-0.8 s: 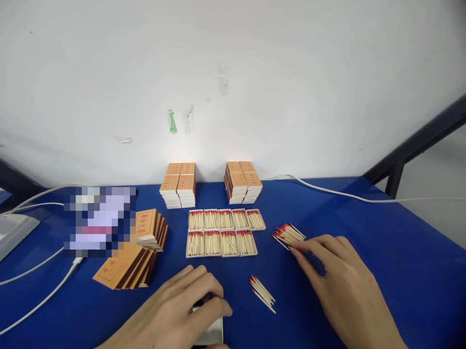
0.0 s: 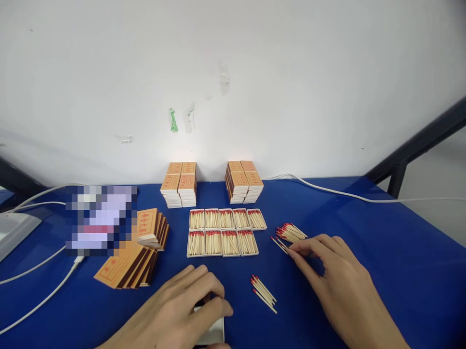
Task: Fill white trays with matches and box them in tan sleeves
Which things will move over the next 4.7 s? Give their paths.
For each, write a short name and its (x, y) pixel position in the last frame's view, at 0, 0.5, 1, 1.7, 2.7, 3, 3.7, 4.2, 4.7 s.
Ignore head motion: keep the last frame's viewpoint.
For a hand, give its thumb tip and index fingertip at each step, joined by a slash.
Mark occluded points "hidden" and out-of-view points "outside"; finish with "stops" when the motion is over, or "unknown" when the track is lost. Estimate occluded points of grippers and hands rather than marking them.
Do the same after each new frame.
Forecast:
large bunch of red-tipped matches: (264, 293) (264, 293) (264, 293) (264, 293) (264, 293) (264, 293) (264, 293) (266, 287) (266, 282)
right hand: (291, 247)/(291, 252) (290, 243)/(289, 250) (283, 247)/(285, 256) (281, 269)/(289, 281) (294, 240)/(294, 243) (294, 241)/(294, 245) (289, 267)/(285, 275) (264, 281)/(269, 289) (269, 274)/(269, 290)

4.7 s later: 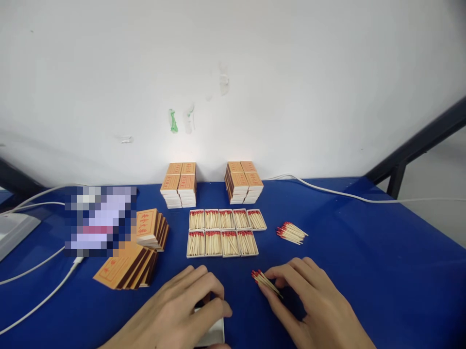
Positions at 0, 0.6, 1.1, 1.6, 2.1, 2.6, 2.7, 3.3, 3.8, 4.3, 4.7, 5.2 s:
large bunch of red-tipped matches: (267, 282) (272, 274) stops
right hand: (270, 275)/(269, 290) (294, 241)/(291, 238) (286, 250)/(285, 256) (287, 258)/(283, 260) (292, 237)/(287, 233) (287, 242)/(287, 248) (284, 249)/(284, 256) (290, 232)/(288, 232) (292, 237)/(290, 239) (288, 243)/(287, 249) (286, 258)/(283, 262) (289, 240)/(288, 244)

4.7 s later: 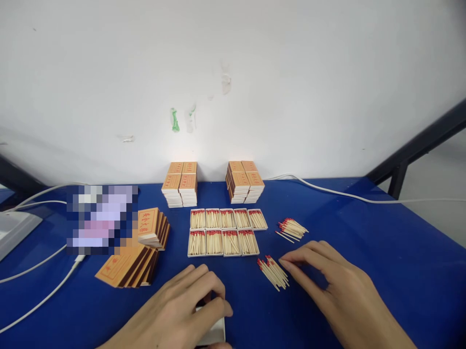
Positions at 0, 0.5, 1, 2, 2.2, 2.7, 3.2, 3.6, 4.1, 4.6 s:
left hand: (224, 334)/(229, 316) (230, 337)/(229, 316) (233, 334)/(228, 316) (231, 334)/(227, 316) (233, 337)/(229, 317) (229, 338)/(228, 318) (229, 336)/(227, 316) (224, 333)/(229, 314) (231, 333)/(230, 312) (229, 332)/(230, 311)
right hand: (287, 258)/(283, 261) (290, 240)/(289, 244) (293, 243)/(289, 241) (294, 232)/(288, 230) (290, 237)/(289, 242) (290, 249)/(287, 252) (290, 227)/(288, 229) (298, 229)/(294, 228) (281, 249)/(281, 253) (281, 249)/(278, 257)

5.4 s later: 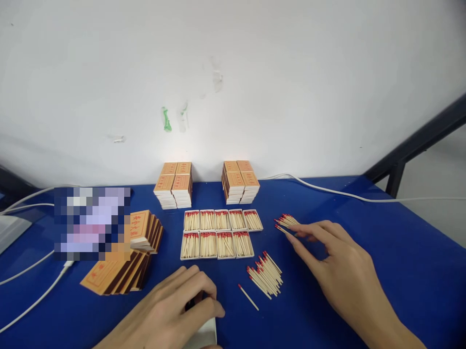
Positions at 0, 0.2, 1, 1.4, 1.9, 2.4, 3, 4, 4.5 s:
right hand: (292, 234)/(288, 233) (289, 232)/(287, 236) (293, 237)/(289, 239) (286, 224)/(285, 226) (286, 226)/(286, 231) (281, 252)/(280, 260) (285, 255)/(287, 263) (291, 220)/(289, 223) (290, 223)/(290, 230)

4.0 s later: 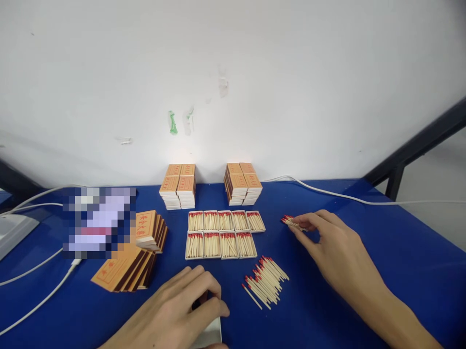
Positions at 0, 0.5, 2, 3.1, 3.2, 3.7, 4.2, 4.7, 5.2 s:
small bunch of red-tipped matches: (291, 222) (291, 222) (291, 222) (291, 222) (297, 222) (287, 240) stops
right hand: (294, 221)/(291, 225) (293, 224)/(292, 231) (291, 224)/(290, 228) (295, 230)/(292, 224) (295, 221)/(294, 214) (286, 240)/(280, 237) (284, 245)/(282, 248) (286, 255)/(287, 263) (277, 258)/(276, 266)

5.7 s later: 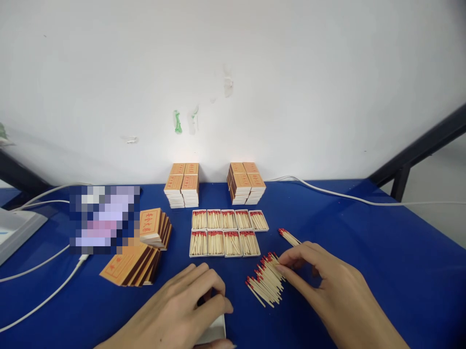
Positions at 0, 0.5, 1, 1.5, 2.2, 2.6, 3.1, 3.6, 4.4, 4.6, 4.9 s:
empty white matchbox tray: (213, 328) (213, 328) (213, 328) (213, 328) (213, 328) (213, 328) (213, 328) (211, 319) (213, 318) (220, 311) (224, 311)
large bunch of red-tipped matches: (267, 281) (267, 281) (267, 281) (267, 281) (267, 281) (267, 281) (269, 280) (275, 275) (279, 275) (281, 270) (284, 268)
left hand: (225, 331)/(232, 312) (225, 334)/(234, 309) (229, 335)/(238, 304) (225, 336)/(236, 304) outside/(237, 307) (240, 346)/(237, 307) outside/(239, 303) (239, 348)/(231, 297) (200, 324)/(221, 309) (214, 320)/(229, 299) (210, 323)/(232, 293)
right hand: (277, 256)/(281, 269) (276, 256)/(280, 269) (282, 262)/(283, 256) (279, 269)/(280, 270) (274, 267)/(274, 272) (275, 264)/(276, 274) (252, 288)/(268, 247) (270, 275)/(266, 261) (281, 281)/(268, 279) (283, 266)/(275, 273) (289, 255)/(285, 267)

